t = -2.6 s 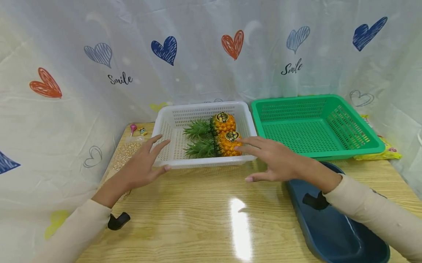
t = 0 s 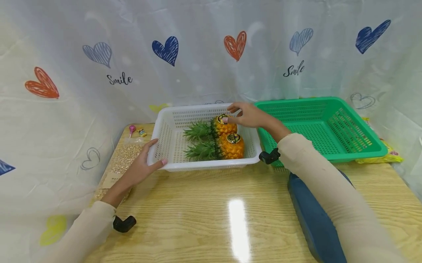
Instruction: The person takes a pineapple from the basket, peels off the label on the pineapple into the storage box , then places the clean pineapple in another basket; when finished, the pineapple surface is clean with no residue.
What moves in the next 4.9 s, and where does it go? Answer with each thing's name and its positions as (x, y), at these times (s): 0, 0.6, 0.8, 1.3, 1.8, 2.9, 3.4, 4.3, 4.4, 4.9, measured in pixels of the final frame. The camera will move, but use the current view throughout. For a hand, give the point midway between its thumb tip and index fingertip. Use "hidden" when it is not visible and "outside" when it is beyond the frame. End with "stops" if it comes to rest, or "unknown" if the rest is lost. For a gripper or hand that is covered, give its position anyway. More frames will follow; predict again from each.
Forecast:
small pineapple: (217, 127) (217, 127) (217, 127) (216, 127) (216, 126) (216, 127) (216, 127) (214, 119) (214, 117) (213, 112)
round black and yellow label: (224, 118) (224, 118) (224, 118) (224, 118) (224, 118) (224, 118) (224, 118) (221, 111) (222, 109) (223, 104)
right hand: (224, 115) (221, 113) (221, 114) (218, 119) (217, 121) (217, 123) (216, 124) (214, 114) (215, 112) (214, 109)

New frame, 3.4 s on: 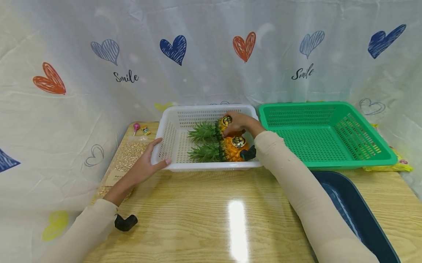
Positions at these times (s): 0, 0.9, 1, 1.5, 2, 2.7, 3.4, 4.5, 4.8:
small pineapple: (221, 128) (219, 120) (220, 118) (219, 113) (221, 118) (222, 136) (225, 167) (229, 202) (228, 200)
round black and yellow label: (227, 120) (227, 112) (228, 110) (229, 105) (233, 108) (239, 126) (244, 159) (246, 194) (244, 192)
right hand: (221, 125) (220, 115) (221, 113) (221, 110) (223, 113) (227, 131) (231, 163) (235, 198) (234, 196)

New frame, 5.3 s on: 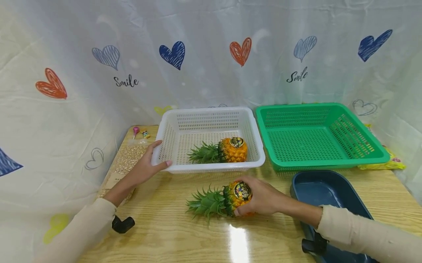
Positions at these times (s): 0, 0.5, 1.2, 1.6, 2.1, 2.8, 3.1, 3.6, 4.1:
left hand: (163, 150) (163, 150) (160, 151) (180, 167) (204, 183) (220, 196) (219, 200) stops

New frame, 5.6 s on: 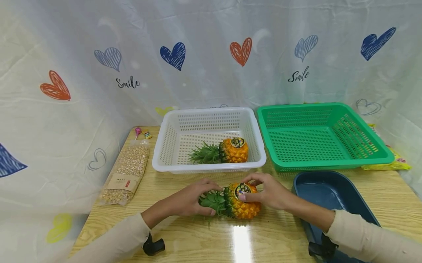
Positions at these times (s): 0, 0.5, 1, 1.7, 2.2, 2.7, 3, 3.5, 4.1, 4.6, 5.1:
round black and yellow label: (243, 191) (243, 192) (243, 192) (241, 188) (245, 187) (255, 188) (263, 191) (273, 195) (286, 197) (296, 195) (303, 194)
right hand: (239, 190) (240, 188) (243, 189) (242, 190) (247, 189) (256, 187) (263, 188) (272, 190) (283, 189) (294, 188) (304, 186)

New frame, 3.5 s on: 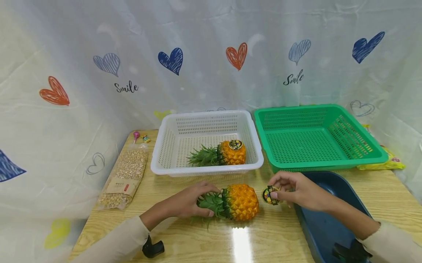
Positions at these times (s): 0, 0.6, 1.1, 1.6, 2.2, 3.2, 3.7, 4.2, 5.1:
round black and yellow label: (271, 195) (283, 197) (294, 195) (300, 194) (306, 193) (303, 194) stops
right hand: (270, 191) (281, 189) (291, 188) (301, 186) (306, 186) (300, 189) (305, 189) (309, 187) (276, 192)

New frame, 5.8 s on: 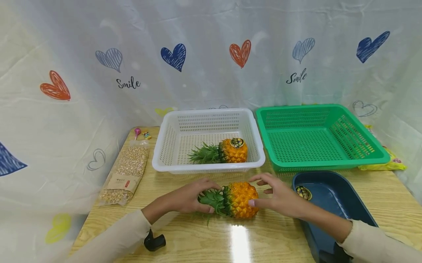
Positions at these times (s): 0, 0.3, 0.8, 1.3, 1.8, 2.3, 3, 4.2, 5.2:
small pineapple: (229, 201) (230, 201) (229, 200) (229, 199) (230, 201) (236, 202) (250, 198) (284, 163) (312, 131)
left hand: (218, 200) (218, 200) (218, 200) (218, 200) (217, 199) (212, 188) (203, 168) (202, 171) (202, 171)
right hand: (247, 191) (239, 193) (232, 197) (233, 196) (235, 199) (242, 200) (254, 194) (289, 159) (318, 128)

